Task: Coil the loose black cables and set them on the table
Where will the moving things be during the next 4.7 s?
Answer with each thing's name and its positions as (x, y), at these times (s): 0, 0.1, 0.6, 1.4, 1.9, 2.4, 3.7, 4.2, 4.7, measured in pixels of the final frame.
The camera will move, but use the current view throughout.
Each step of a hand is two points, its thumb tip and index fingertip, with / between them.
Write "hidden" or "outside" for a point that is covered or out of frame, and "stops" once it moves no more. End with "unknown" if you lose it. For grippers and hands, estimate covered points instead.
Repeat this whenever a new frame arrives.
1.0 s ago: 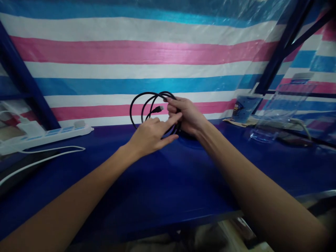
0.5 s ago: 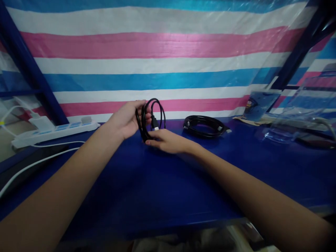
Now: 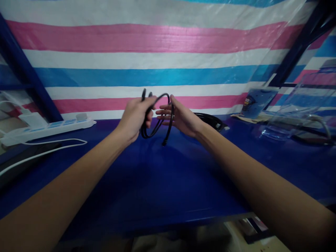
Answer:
black HDMI cable: (157, 117) (162, 122) (150, 104) (149, 119) (158, 119) (160, 108) (149, 100) (139, 120) (151, 119)
left hand: (157, 97)/(155, 109) (170, 108)/(168, 116) (134, 94)/(136, 101) (142, 97)/(147, 110) (152, 98)/(153, 112) (126, 92)/(129, 95) (109, 87)/(107, 89) (135, 108)/(132, 104) (135, 102)/(132, 95)
right hand: (168, 99)/(163, 110) (169, 95)/(165, 108) (170, 95)/(166, 98) (163, 116)/(161, 111) (157, 118)/(157, 115) (171, 88)/(167, 101) (188, 82)/(185, 90) (153, 126)/(157, 131) (142, 141)/(142, 142)

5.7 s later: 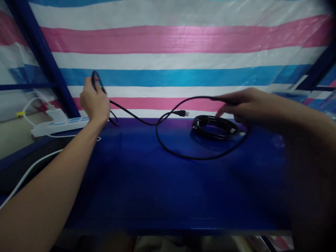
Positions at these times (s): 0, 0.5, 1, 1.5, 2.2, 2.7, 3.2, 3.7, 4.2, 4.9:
black HDMI cable: (165, 120) (172, 123) (184, 128) (154, 123) (158, 122) (170, 126) (176, 121) (175, 128) (172, 125) (172, 127)

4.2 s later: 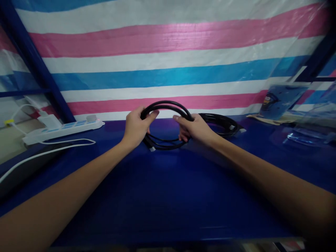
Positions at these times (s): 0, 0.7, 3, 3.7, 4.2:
black HDMI cable: (166, 125) (166, 127) (219, 120) stops
left hand: (160, 110)/(151, 117) (162, 118)/(148, 125) unknown
right hand: (172, 115)/(187, 129) (177, 117)/(176, 119) (226, 114)/(230, 112) (177, 160)/(161, 152) (185, 159)/(168, 140)

